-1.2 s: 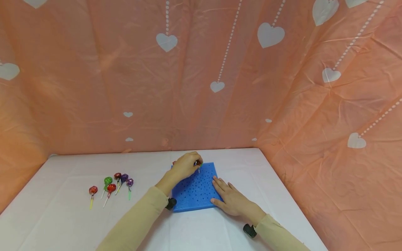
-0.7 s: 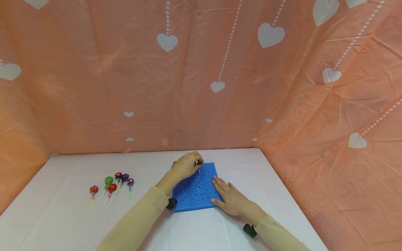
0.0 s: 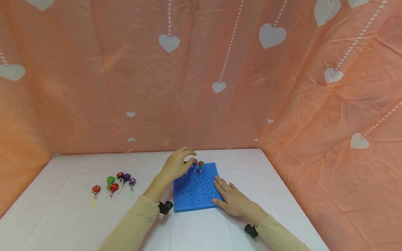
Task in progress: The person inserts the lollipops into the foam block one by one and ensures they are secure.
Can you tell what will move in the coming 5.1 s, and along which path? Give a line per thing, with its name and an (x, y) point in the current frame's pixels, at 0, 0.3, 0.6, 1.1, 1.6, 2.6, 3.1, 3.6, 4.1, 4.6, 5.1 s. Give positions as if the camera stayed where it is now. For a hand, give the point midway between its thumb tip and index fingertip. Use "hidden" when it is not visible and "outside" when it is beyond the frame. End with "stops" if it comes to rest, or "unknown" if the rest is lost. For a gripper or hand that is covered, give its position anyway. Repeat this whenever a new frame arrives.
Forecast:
purple lollipop with green stick: (132, 183) (132, 183) (132, 183) (132, 183) (132, 183) (133, 181) (136, 180) (144, 174) (160, 165) (174, 159) (188, 156)
left hand: (193, 157) (181, 156) (167, 157) (143, 165) (130, 178) (133, 181) (135, 179) (143, 176) (158, 167) (173, 160) (187, 157)

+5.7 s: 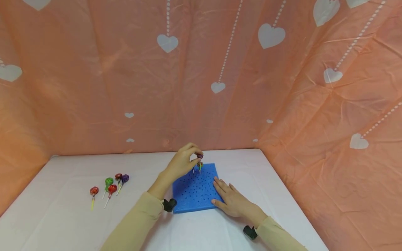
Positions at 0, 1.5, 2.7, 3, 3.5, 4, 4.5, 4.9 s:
purple lollipop with green stick: (200, 156) (207, 161) stops
left hand: (199, 158) (205, 163) (204, 163) (199, 162) (178, 162) (147, 164) (114, 173) (98, 185)

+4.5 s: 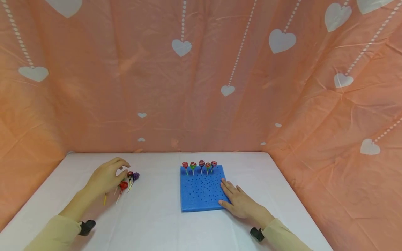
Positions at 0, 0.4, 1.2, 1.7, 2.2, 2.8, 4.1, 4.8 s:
red-orange lollipop with yellow stick: (108, 186) (108, 185) (107, 184) (113, 179) (131, 174) (156, 169) (186, 168) (186, 169)
left hand: (126, 170) (111, 181) (109, 185) (115, 179) (132, 174) (155, 170) (185, 170) (186, 171)

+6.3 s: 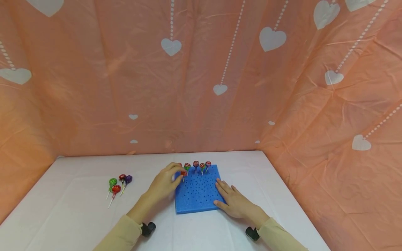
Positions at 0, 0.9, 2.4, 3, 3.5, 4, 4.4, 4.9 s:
green lollipop: (113, 183) (113, 183) (114, 181) (112, 181) (113, 173) (127, 167) (140, 168) (158, 169)
left hand: (181, 174) (142, 169) (112, 180) (111, 179) (111, 173) (125, 168) (138, 168) (156, 169)

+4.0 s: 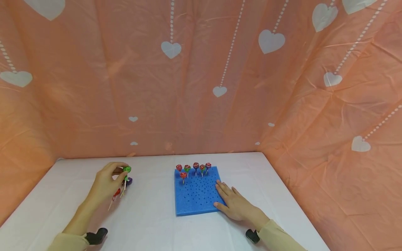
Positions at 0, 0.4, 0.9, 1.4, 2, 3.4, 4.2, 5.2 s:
green lollipop: (127, 169) (141, 170) (159, 171) (175, 173) (186, 172) (187, 173) (188, 175) (189, 176)
left hand: (125, 170) (138, 170) (156, 171) (173, 173) (185, 174) (186, 174) (187, 175) (171, 171)

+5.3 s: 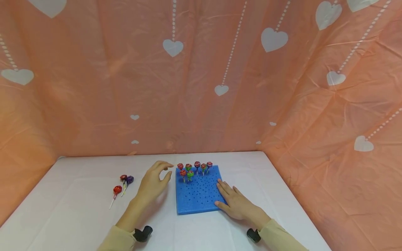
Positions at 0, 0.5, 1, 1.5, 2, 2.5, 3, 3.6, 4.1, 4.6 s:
red lollipop with white stick: (117, 190) (117, 190) (118, 190) (118, 189) (119, 189) (118, 190) (119, 183) (130, 175) (147, 173) (164, 172)
left hand: (169, 170) (146, 173) (121, 180) (118, 189) (118, 190) (118, 190) (118, 184) (129, 176) (145, 174) (161, 172)

